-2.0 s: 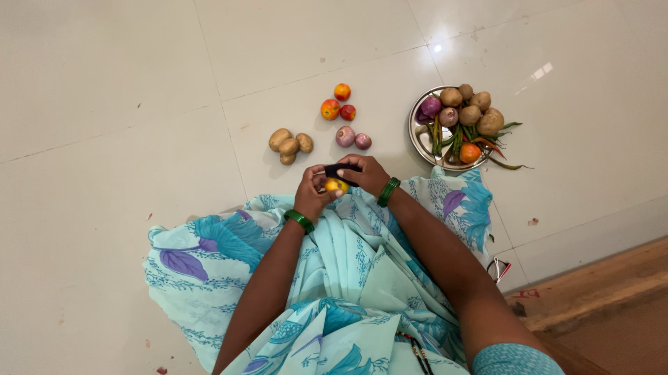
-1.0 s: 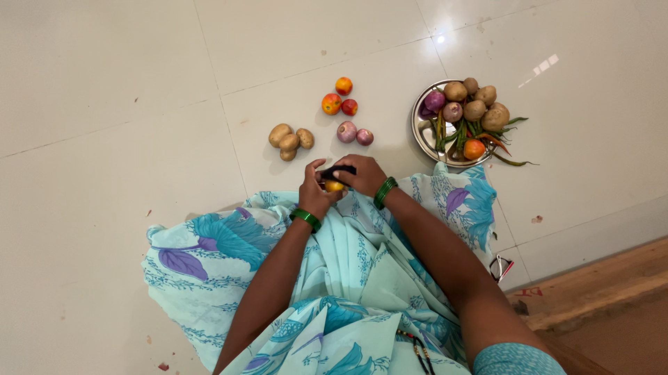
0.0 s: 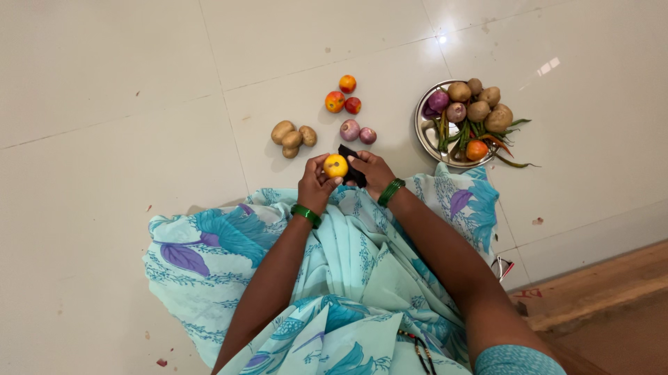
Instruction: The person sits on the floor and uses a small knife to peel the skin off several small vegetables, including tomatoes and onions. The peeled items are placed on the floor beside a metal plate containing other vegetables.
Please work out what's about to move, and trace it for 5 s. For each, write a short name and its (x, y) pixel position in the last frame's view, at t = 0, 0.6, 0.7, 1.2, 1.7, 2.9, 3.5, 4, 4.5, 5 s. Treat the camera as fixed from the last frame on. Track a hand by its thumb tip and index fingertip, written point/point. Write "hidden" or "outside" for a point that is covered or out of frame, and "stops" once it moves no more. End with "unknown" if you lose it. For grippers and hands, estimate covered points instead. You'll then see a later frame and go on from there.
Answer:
yellow tomato: (335, 166) (337, 163) (339, 164) (328, 164) (323, 162) (377, 119) (379, 89) (365, 89) (378, 93) (378, 93)
small black cloth: (353, 167) (354, 165) (355, 164) (347, 168) (339, 180) (392, 124) (389, 93) (375, 96) (434, 102) (407, 124)
left hand: (340, 179)/(329, 156) (337, 172)/(324, 162) (339, 175)/(324, 159) (337, 175)/(321, 158) (334, 172)/(314, 153) (343, 181)/(332, 153) (347, 179)/(339, 153) (348, 179)/(344, 156) (345, 181)/(343, 160) (354, 204)/(348, 190)
right hand: (351, 157)/(348, 159) (355, 156)/(351, 157) (356, 154)/(352, 155) (347, 161)/(345, 162) (338, 172)/(338, 173) (372, 131)/(387, 112) (373, 97)/(392, 84) (366, 96)/(380, 80) (426, 101)/(428, 96) (401, 122)/(404, 108)

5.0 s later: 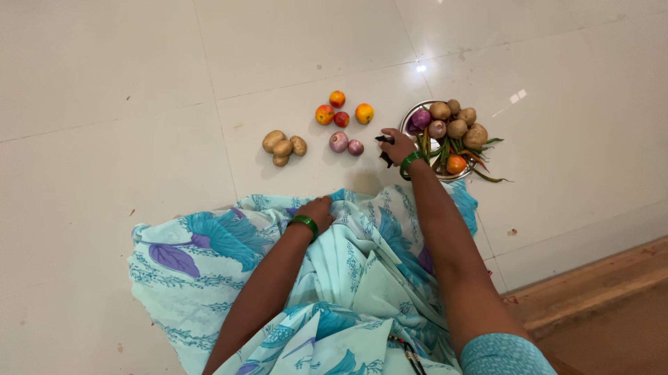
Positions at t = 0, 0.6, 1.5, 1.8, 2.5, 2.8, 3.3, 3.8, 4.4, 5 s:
yellow tomato: (364, 114) (363, 116) (352, 111) (354, 111) (347, 124) stops
small black cloth: (386, 147) (366, 140) (359, 141) (360, 142) (373, 146) (399, 160) (427, 170) (416, 170) (411, 181) (484, 116)
left hand: (333, 218)/(328, 204) (333, 219)/(331, 208) (329, 220)/(330, 209) (328, 217)/(331, 203) (313, 219)/(306, 202) (208, 221)/(178, 199) (140, 239)/(165, 233) (170, 251)/(182, 249) (190, 268)/(196, 264) (176, 289)/(180, 281)
right hand: (381, 145)/(384, 132) (365, 139)/(377, 117) (358, 140)/(362, 109) (360, 141)/(363, 111) (368, 136)/(366, 121) (394, 149)/(392, 140) (426, 155)/(424, 148) (412, 160)/(410, 157) (400, 185)/(402, 176) (478, 129)/(474, 116)

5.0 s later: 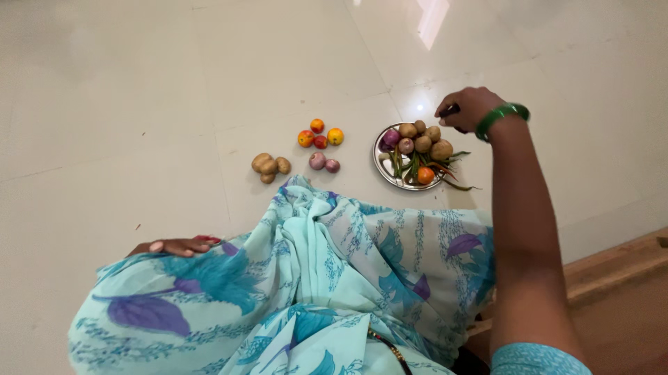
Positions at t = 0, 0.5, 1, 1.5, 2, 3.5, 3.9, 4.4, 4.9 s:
orange-red tomato: (425, 175) hidden hidden hidden hidden (345, 118) (351, 146) (355, 144) (342, 145)
small black cloth: (451, 112) hidden hidden hidden hidden (365, 124) (367, 141) (370, 159) (355, 142)
left hand: (189, 282)/(193, 278) (141, 282)/(145, 272) (62, 287)/(71, 273) (178, 234)/(191, 231) (216, 227)/(217, 225) (324, 179)/(340, 150) (393, 173)/(408, 147) (343, 171)/(363, 153) (355, 129)/(338, 114)
right hand: (447, 122)/(443, 114) (419, 158)/(425, 150) (422, 171)/(433, 158) (426, 164)/(437, 155) (413, 150)/(453, 135) (353, 112)/(350, 109) (379, 140)/(360, 138) (361, 138)/(360, 143) (350, 126)/(346, 126)

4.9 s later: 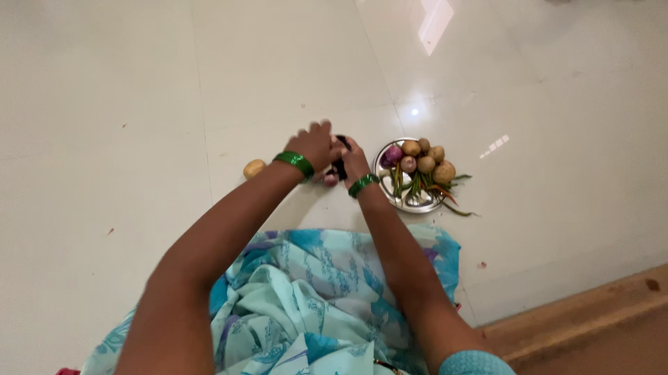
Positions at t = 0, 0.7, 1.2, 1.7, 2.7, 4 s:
orange-red tomato: (326, 171) (302, 180) (306, 179) (269, 181) (322, 163) (325, 169)
small black cloth: (341, 157) (316, 202) (339, 178) (331, 161) (331, 153) (329, 161)
left hand: (342, 149)/(325, 129) (304, 196)/(304, 173) (315, 191)/(305, 168) (281, 197)/(272, 166) (326, 176)/(322, 145) (327, 181)/(321, 152)
right hand: (337, 140)/(334, 139) (318, 172)/(305, 176) (346, 182)/(339, 170) (337, 169)/(340, 151) (344, 158)/(337, 144) (339, 162)/(329, 157)

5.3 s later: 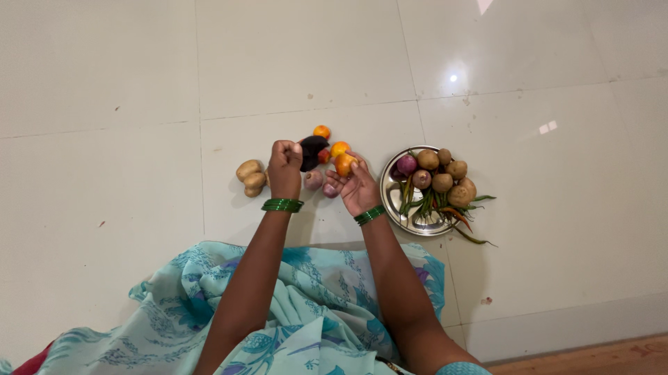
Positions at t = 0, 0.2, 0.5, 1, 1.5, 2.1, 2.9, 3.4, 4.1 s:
orange-red tomato: (347, 165) (348, 164) (351, 169) (350, 168) (349, 167) (338, 175) (339, 175) (340, 169) (338, 175)
small black cloth: (311, 151) (334, 155) (337, 160) (349, 168) (339, 169) (326, 167) (327, 166) (322, 171) (325, 173)
left hand: (298, 146)/(297, 150) (332, 162)/(327, 163) (336, 166)/(332, 165) (354, 174)/(347, 173) (346, 175)/(339, 161) (326, 162)/(325, 154) (331, 166)/(328, 155) (325, 170)/(321, 161) (331, 178)/(323, 166)
right hand: (357, 163)/(347, 151) (349, 165)/(351, 147) (368, 163)/(346, 158) (362, 161)/(344, 160) (366, 163)/(347, 155) (344, 177)/(344, 165) (338, 182)/(342, 163) (351, 170)/(343, 155) (350, 165)/(332, 178)

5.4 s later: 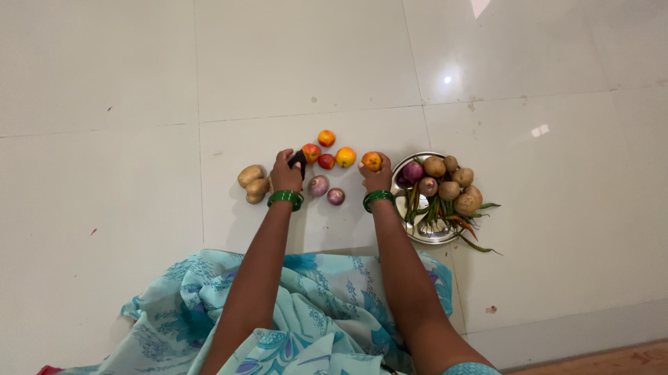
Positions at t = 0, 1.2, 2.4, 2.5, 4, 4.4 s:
orange-red tomato: (372, 161) (345, 173) (342, 161) stops
small black cloth: (297, 161) (303, 149) (303, 163) (304, 164) (288, 182) (267, 176)
left hand: (299, 163)/(290, 151) (303, 152)/(300, 141) (302, 164)/(300, 153) (302, 165)/(300, 154) (286, 180)/(283, 165) (260, 171)/(257, 159)
right hand: (359, 163)/(372, 154) (343, 182)/(351, 161) (342, 168)/(350, 159) (346, 166)/(349, 164) (407, 173)/(414, 155) (405, 173)/(411, 159)

